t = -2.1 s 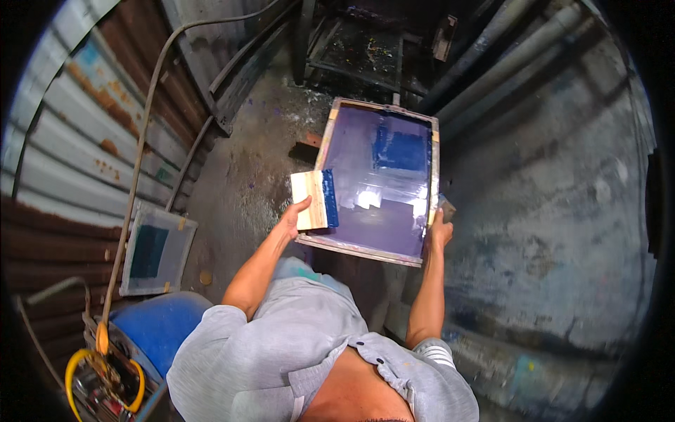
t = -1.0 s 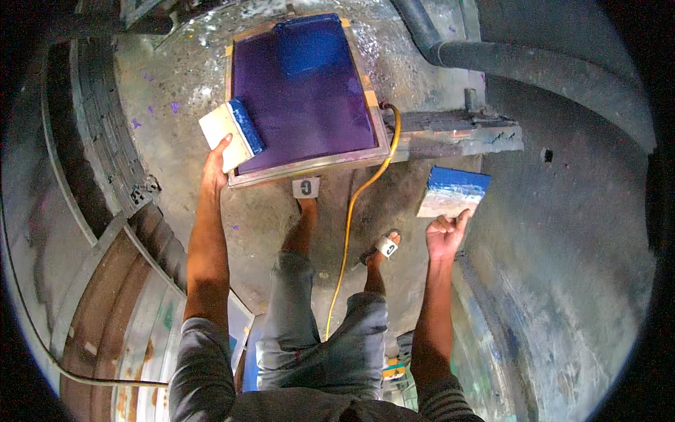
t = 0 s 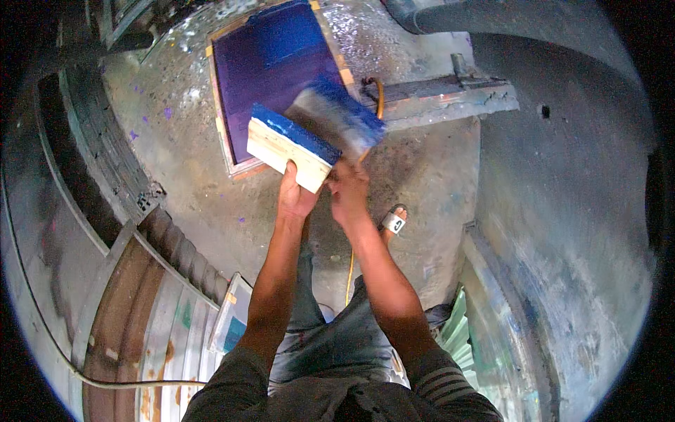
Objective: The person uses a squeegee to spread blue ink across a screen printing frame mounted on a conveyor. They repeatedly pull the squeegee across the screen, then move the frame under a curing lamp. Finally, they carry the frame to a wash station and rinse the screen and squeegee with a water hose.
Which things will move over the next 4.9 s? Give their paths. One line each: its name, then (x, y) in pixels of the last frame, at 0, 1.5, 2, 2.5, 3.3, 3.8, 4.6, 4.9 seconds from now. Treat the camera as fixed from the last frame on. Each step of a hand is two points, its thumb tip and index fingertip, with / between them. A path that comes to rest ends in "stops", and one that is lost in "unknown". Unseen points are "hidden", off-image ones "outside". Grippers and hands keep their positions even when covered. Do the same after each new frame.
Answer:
wooden squeegee: (292, 148) (463, 318) (491, 309) (462, 335) (180, 236) (218, 76) (232, 27) (236, 29)
metal ink scraper with blue edge: (335, 119) (505, 286) (538, 273) (520, 309) (200, 183) hidden hidden hidden
yellow hose with red spray nozzle: (376, 84) (376, 84) (376, 84) (376, 84) (366, 83) (356, 115) (339, 104) (336, 103)
left hand: (284, 162)/(303, 143) (550, 266)/(547, 216) (503, 312)/(513, 260) (442, 362)/(470, 308) (191, 268)/(195, 216) (223, 77)/(224, 75) (237, 21)/(235, 31) (237, 22)/(237, 27)
right hand: (337, 158)/(338, 150) outside unknown

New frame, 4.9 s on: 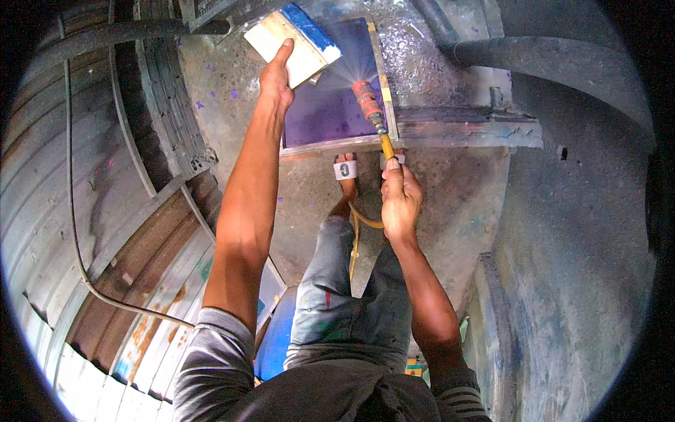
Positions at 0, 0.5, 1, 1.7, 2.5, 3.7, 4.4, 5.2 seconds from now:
wooden squeegee: (292, 44) (300, 51) (311, 73) (268, 63) (271, 78) (248, 86) (233, 96) (223, 117)
metal ink scraper with blue edge: hidden hidden hidden (303, 66) (308, 77) (284, 81) (267, 83) (250, 98)
yellow hose with red spray nozzle: (372, 113) (368, 112) (361, 81) (360, 142) (343, 122) (301, 186) (324, 107) (287, 118)
left hand: (292, 41)/(294, 42) (300, 48)/(299, 51) (313, 70)/(310, 73) (256, 60)/(268, 58) (254, 78)/(275, 73) (253, 97)/(279, 78) (255, 95)/(269, 84) (272, 104)/(274, 106)
right hand: (392, 161)/(383, 175) (388, 160)/(380, 175) (385, 123)/(375, 142) (382, 197)/(375, 213) (369, 169)/(367, 181) (339, 256)/(351, 265) (359, 186)/(365, 196) (327, 167)/(338, 183)

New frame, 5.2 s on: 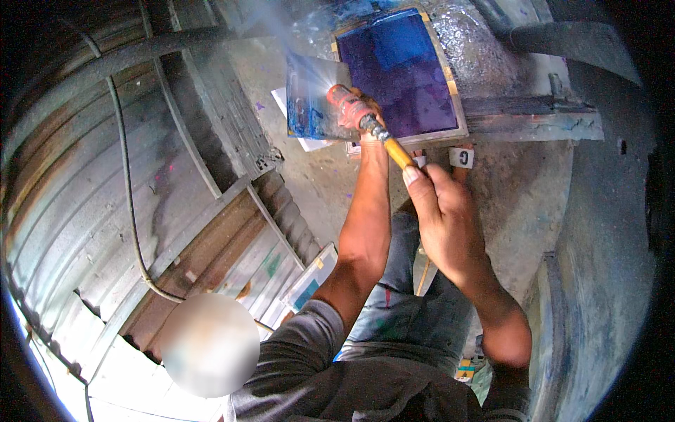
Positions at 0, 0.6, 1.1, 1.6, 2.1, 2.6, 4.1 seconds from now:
wooden squeegee: (290, 118) (293, 91) (293, 86) (304, 84) (294, 80) (303, 100) (325, 133)
metal ink scraper with blue edge: (316, 97) (317, 86) (319, 81) (337, 82) (276, 67) (291, 76) (319, 100)
yellow hose with red spray nozzle: (363, 118) (403, 169) (383, 129) (380, 104) (381, 104) (375, 83) (332, 82)
left hand: (341, 103)/(343, 104) (285, 101)/(307, 86) (275, 89)/(298, 81) (287, 86)/(308, 79) (290, 97)/(281, 91) (286, 112)/(285, 104) (307, 118)/(314, 101)
right hand: (409, 171)/(418, 185) (448, 231)/(446, 240) (431, 183)/(433, 199) (427, 151)/(431, 167) (424, 145)/(429, 161) (413, 119)/(417, 125) (386, 97)/(396, 118)

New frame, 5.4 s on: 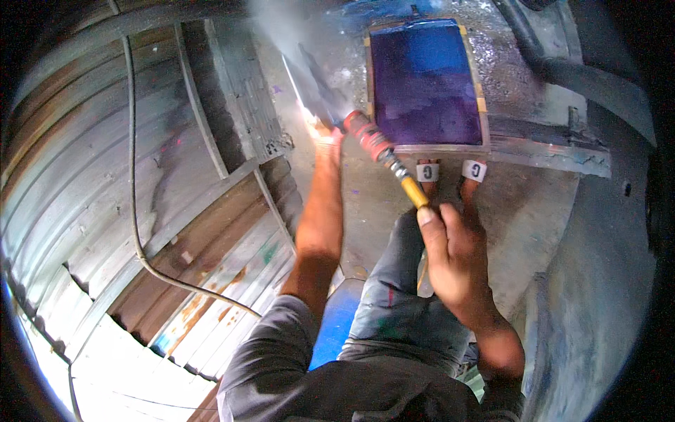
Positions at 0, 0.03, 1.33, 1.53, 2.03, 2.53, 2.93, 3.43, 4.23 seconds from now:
wooden squeegee: (298, 93) (292, 95) (280, 114) (282, 132) (323, 81) (383, 57) (560, 159) (551, 156) (533, 150)
metal ink scraper with blue edge: (320, 87) (317, 90) (320, 115) (314, 121) (312, 58) (387, 60) hidden hidden hidden
yellow hose with red spray nozzle: (378, 146) (367, 154) (368, 167) (399, 162) (465, 165) (543, 132) (549, 196) (518, 184) (476, 132)
left hand: (292, 99)/(308, 83) (296, 102)/(311, 84) (334, 111)/(338, 116) (317, 111)/(324, 118) (330, 97)/(320, 84) (374, 81)/(361, 65) (533, 149)/(508, 102) (517, 149)/(517, 132) (370, 135)/(350, 134)
right hand: (421, 220)/(431, 225) (416, 225)/(427, 229) (425, 245)/(430, 248) (443, 239)/(446, 241) (484, 240)/(482, 235) (549, 196)/(538, 201) (547, 257)/(532, 265) (518, 237)/(510, 241) (489, 159)/(483, 173)

